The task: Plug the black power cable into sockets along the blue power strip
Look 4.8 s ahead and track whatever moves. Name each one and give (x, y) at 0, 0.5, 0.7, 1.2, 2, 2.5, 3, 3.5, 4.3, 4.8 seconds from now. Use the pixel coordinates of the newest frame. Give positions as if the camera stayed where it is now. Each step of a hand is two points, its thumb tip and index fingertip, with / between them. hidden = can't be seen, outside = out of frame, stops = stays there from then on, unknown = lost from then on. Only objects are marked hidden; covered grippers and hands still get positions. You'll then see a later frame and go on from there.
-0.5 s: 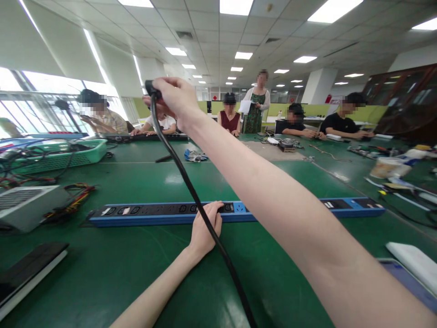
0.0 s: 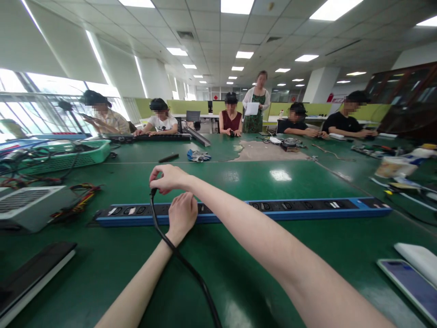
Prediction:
black power cable: (178, 253) (152, 272) (153, 270) (158, 264) (159, 265) (158, 267) (154, 270) (154, 268) (152, 271) (168, 259)
left hand: (192, 199)/(196, 200) (131, 206)/(139, 201) (131, 206)/(138, 202) (130, 207)/(138, 202) (132, 206)/(135, 203) (131, 206)/(136, 202) stops
right hand: (151, 187)/(151, 183) (146, 199)/(143, 200) (148, 205)/(142, 208) (145, 206)/(144, 206) (137, 209)/(141, 207) (139, 206)/(144, 202) (139, 209)/(143, 209) (137, 211)/(146, 206) (137, 209)/(147, 206) (133, 188)/(147, 199)

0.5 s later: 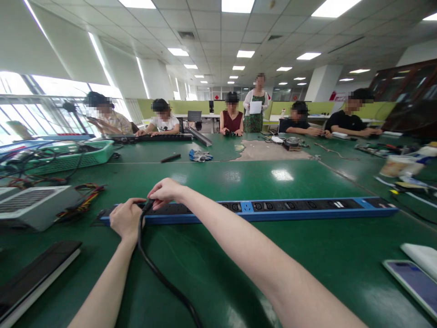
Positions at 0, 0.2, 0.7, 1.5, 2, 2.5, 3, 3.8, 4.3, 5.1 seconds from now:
black power cable: (156, 271) (157, 269) (162, 263) (162, 264) (162, 266) (158, 269) (158, 267) (155, 270) (171, 259) (232, 254)
right hand: (149, 199)/(146, 200) (151, 204)/(145, 207) (148, 205)/(147, 205) (140, 209)/(144, 206) (142, 205)/(147, 202) (142, 209)/(146, 208) (141, 211)/(148, 206) (140, 209)/(150, 206) (136, 188)/(150, 199) (174, 168)/(169, 159)

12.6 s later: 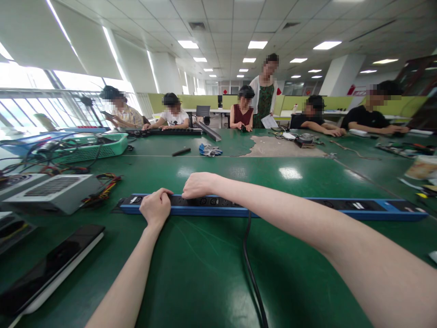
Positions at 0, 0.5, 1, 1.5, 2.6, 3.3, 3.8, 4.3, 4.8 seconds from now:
black power cable: (245, 248) (246, 248) (246, 245) (246, 244) (263, 244) (277, 249) (268, 253) (266, 257) (260, 260)
left hand: (164, 194)/(171, 193) (164, 194)/(171, 193) (164, 194)/(171, 193) (165, 193)/(172, 192) (193, 196)/(198, 192) (275, 271)/(283, 235) (248, 236)/(249, 241) (214, 202)/(219, 195) (217, 202)/(220, 195)
right hand: (191, 194)/(193, 197) (190, 196)/(191, 198) (192, 194)/(192, 195) (193, 186)/(193, 189) (237, 187)/(239, 188) (247, 171)/(246, 172) (232, 192)/(233, 192) (230, 195)/(232, 195) (229, 196)/(229, 194)

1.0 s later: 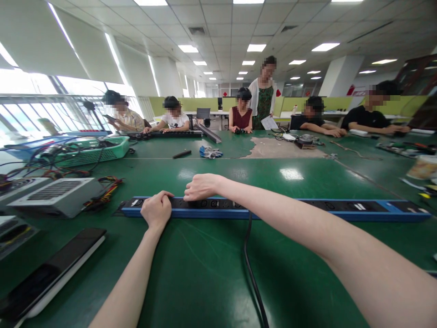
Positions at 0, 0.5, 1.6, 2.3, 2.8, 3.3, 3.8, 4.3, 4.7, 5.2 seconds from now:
black power cable: (246, 248) (247, 247) (263, 247) (277, 252) (268, 256) (266, 260) (260, 263) (256, 268) (254, 266) (252, 263)
left hand: (164, 197)/(171, 196) (165, 196)/(172, 195) (193, 198)/(198, 195) (276, 274)/(283, 237) (248, 239)/(249, 243) (214, 204)/(219, 198) stops
right hand: (192, 196)/(191, 198) (193, 189)/(193, 191) (236, 189)/(239, 190) (246, 173)/(245, 174) (231, 195)/(233, 194) (230, 197)/(231, 197) (229, 198)/(229, 197) (226, 200)/(226, 195) (225, 200)/(226, 196) (227, 198)/(231, 202)

